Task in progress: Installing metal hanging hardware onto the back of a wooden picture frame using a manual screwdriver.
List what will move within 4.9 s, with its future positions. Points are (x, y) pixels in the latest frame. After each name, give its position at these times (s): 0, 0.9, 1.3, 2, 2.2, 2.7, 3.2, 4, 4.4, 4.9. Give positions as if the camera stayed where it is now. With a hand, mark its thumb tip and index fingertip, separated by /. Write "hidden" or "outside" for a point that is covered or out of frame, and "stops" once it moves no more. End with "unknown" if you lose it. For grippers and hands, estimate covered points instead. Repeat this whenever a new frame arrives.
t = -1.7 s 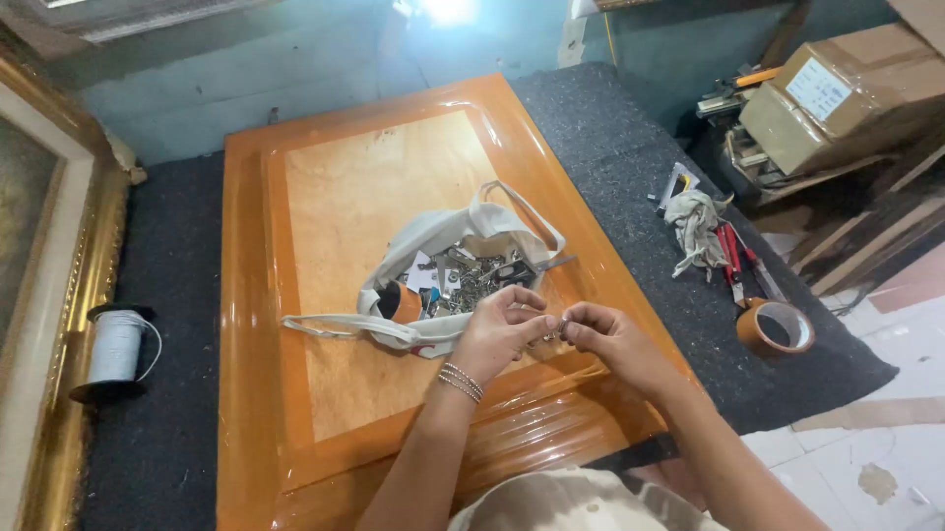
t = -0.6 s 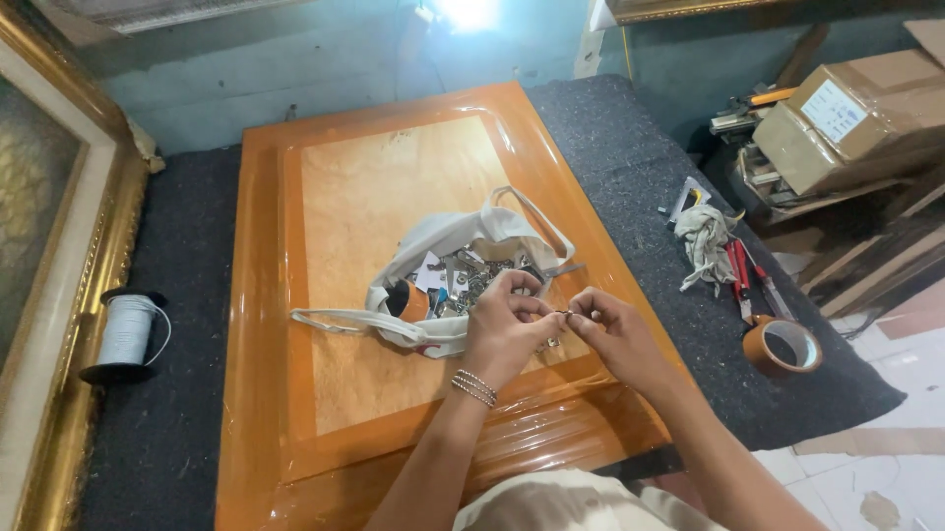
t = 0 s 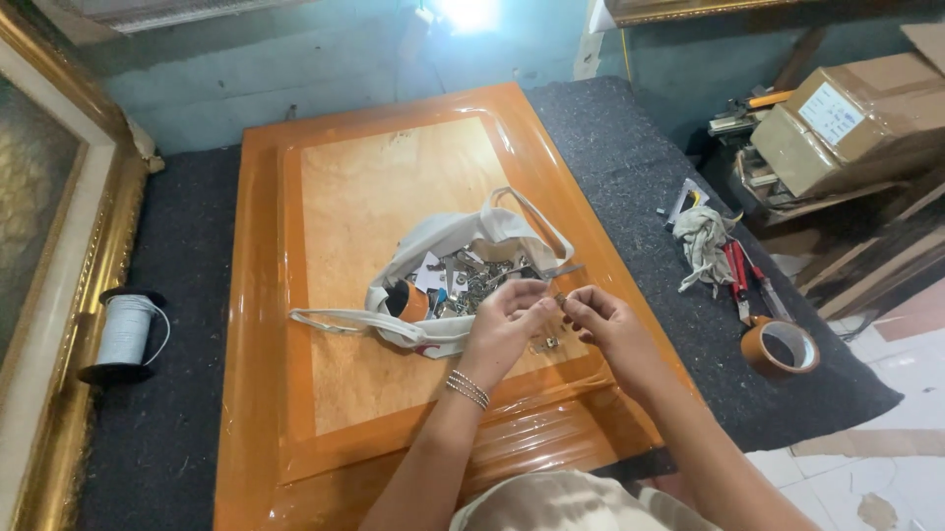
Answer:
red-handled screwdriver: (766, 286) (766, 286) (766, 286) (766, 286) (766, 286) (766, 286) (766, 286) (800, 260) (775, 269) (731, 289)
small metal hanger with screw: (564, 310) (566, 326) (537, 316) (547, 312) (558, 312) (579, 312) (631, 324) (656, 275) (653, 288) (650, 284)
left hand: (554, 300)/(545, 285) (530, 320)/(527, 312) (532, 320)/(531, 312) (541, 321)/(545, 311) (551, 320)/(554, 311) (574, 324)/(576, 315) (632, 331)/(626, 324) (654, 280)/(653, 275) (648, 289)/(647, 287) (647, 287)/(644, 287)
right hand: (565, 302)/(566, 312) (566, 325)/(567, 327) (540, 325)/(543, 317) (546, 324)/(547, 307) (557, 324)/(561, 305) (579, 313)/(580, 310) (641, 325)/(639, 330) (796, 281)/(804, 288) (809, 287)/(783, 280) (764, 299)/(745, 291)

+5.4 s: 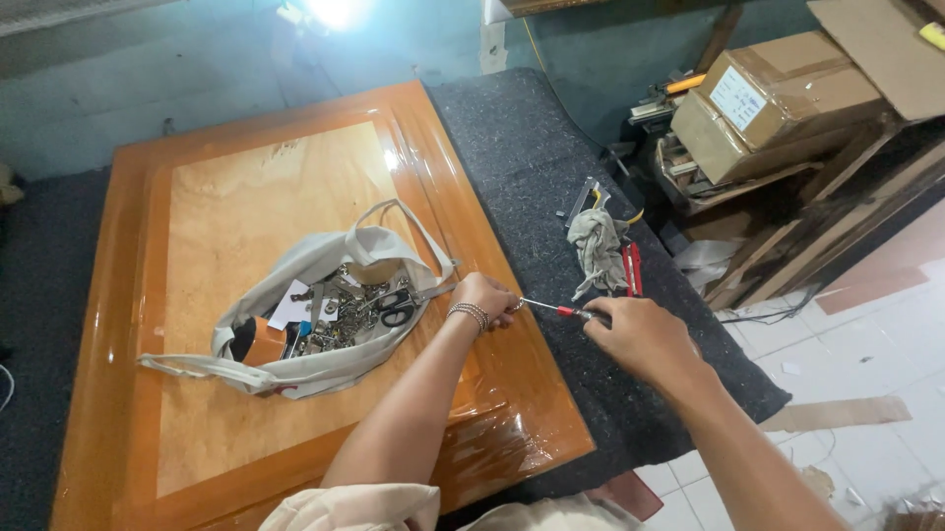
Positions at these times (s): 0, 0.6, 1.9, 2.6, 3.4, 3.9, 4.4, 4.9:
red-handled screwdriver: (569, 311) (558, 302) (550, 310) (552, 331) (554, 322) (532, 293) (521, 292) (522, 296)
small metal hanger with screw: (518, 302) (503, 285) (495, 295) (505, 300) (507, 313) stops
left hand: (513, 308)/(512, 306) (500, 286)/(497, 283) (496, 297)/(493, 296) (502, 305)/(503, 299) (504, 315)/(504, 307) (504, 323)/(494, 308) (503, 319)/(487, 307) (499, 322)/(499, 318)
right hand: (591, 323)/(587, 311) (581, 307)/(580, 307) (538, 337)/(571, 317) (565, 343)/(562, 328) (564, 333)/(561, 311) (548, 294)/(530, 279) (524, 279)/(533, 269) (516, 284)/(529, 282)

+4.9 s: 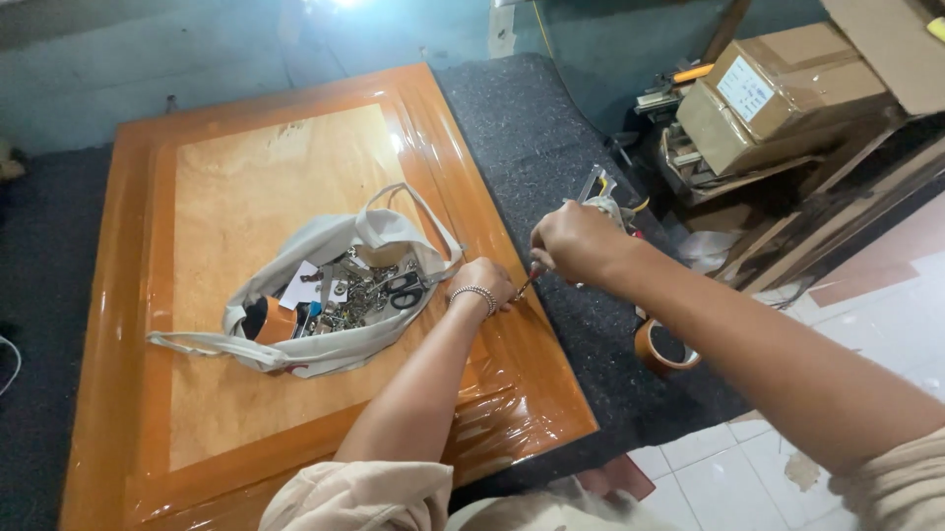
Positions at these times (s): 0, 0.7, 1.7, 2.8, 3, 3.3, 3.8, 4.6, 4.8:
right hand: (530, 261)/(542, 260) (528, 253)/(553, 252) (524, 238)/(553, 244) (552, 257)/(542, 266) (532, 242)/(556, 247) (534, 262)/(536, 266) (528, 262)/(531, 265) (545, 261)/(534, 270) (531, 248)/(556, 256)

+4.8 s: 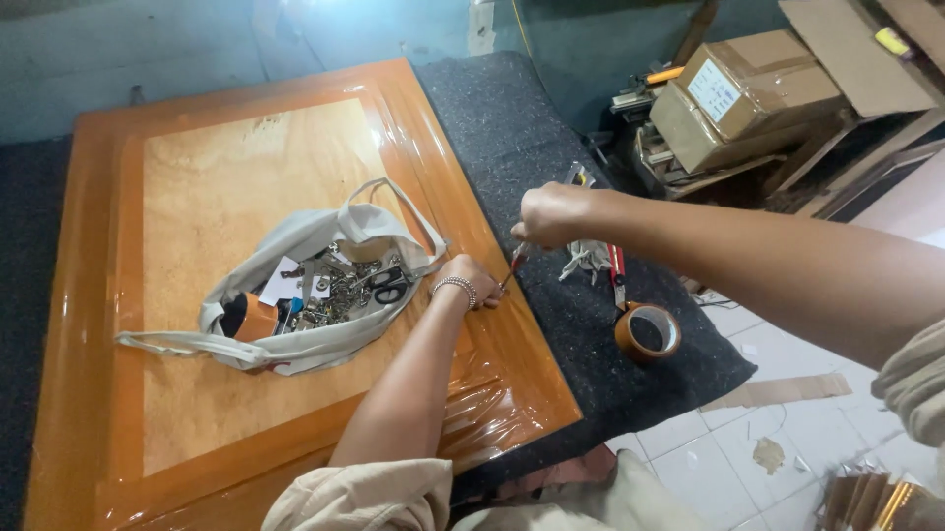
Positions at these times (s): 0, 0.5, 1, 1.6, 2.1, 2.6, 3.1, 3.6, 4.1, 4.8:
right hand: (514, 239)/(538, 247) (508, 243)/(531, 244) (509, 249)/(523, 243) (517, 252)/(529, 245) (514, 241)/(534, 249) (507, 253)/(527, 246) (506, 250)/(508, 255) (527, 238)/(517, 259) (545, 215)/(525, 245) (537, 228)/(525, 242)

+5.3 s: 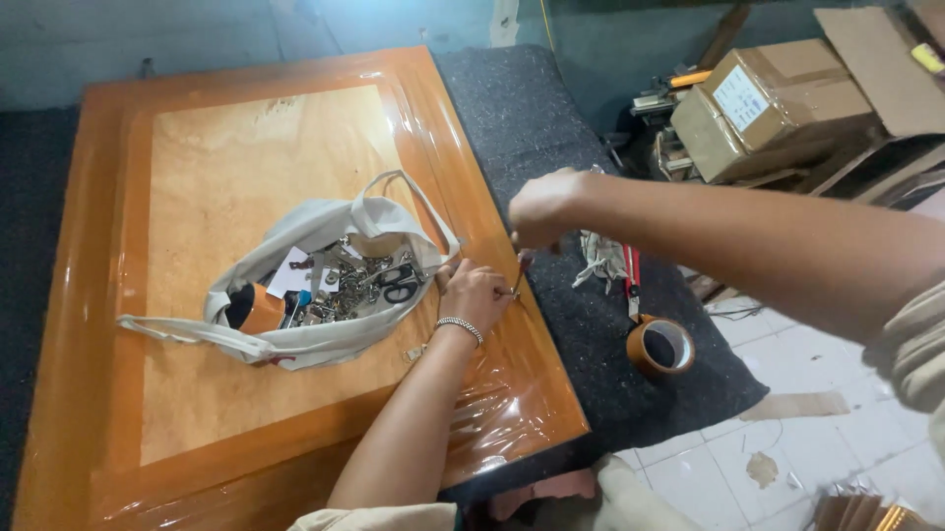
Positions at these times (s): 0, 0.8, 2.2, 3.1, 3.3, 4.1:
right hand: (516, 244)/(530, 249) (559, 251)/(529, 240) (572, 253)/(536, 236) (547, 243)/(526, 266) (539, 253)/(517, 259) (527, 249)/(514, 243)

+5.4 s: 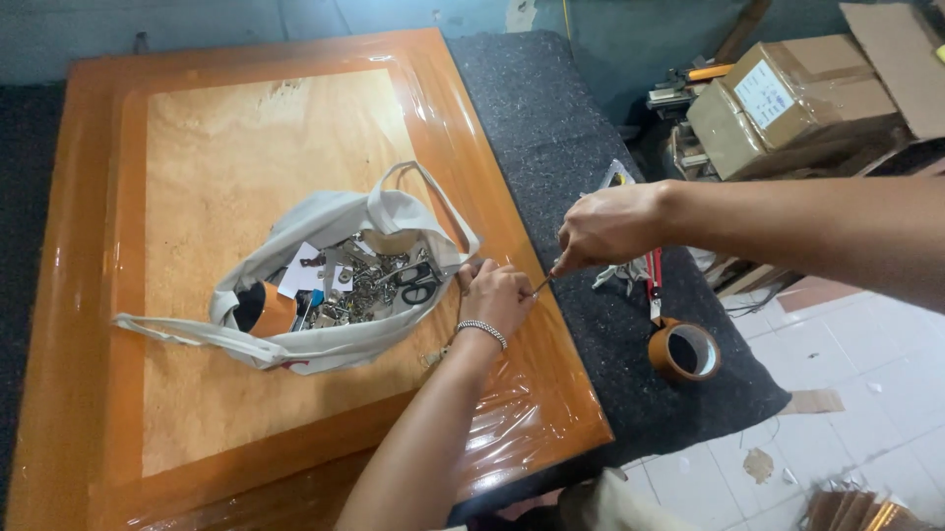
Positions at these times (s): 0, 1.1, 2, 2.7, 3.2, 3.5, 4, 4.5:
red-handled screwdriver: (557, 268) (555, 266) (560, 268) (619, 300) (608, 290) (574, 301) (566, 321) (566, 321)
left hand: (528, 298)/(522, 299) (532, 298)/(524, 297) (530, 299)/(523, 295) (534, 296)/(533, 287) (518, 289)/(521, 281) (439, 339)/(441, 327) (433, 378)/(434, 356) (433, 345)/(423, 321)
right hand: (573, 258)/(571, 273) (550, 266)/(556, 241) (584, 253)/(556, 270) (643, 303)/(641, 328) (590, 324)/(592, 308) (577, 328)/(586, 315) (456, 371)/(449, 356) (451, 344)/(439, 339)

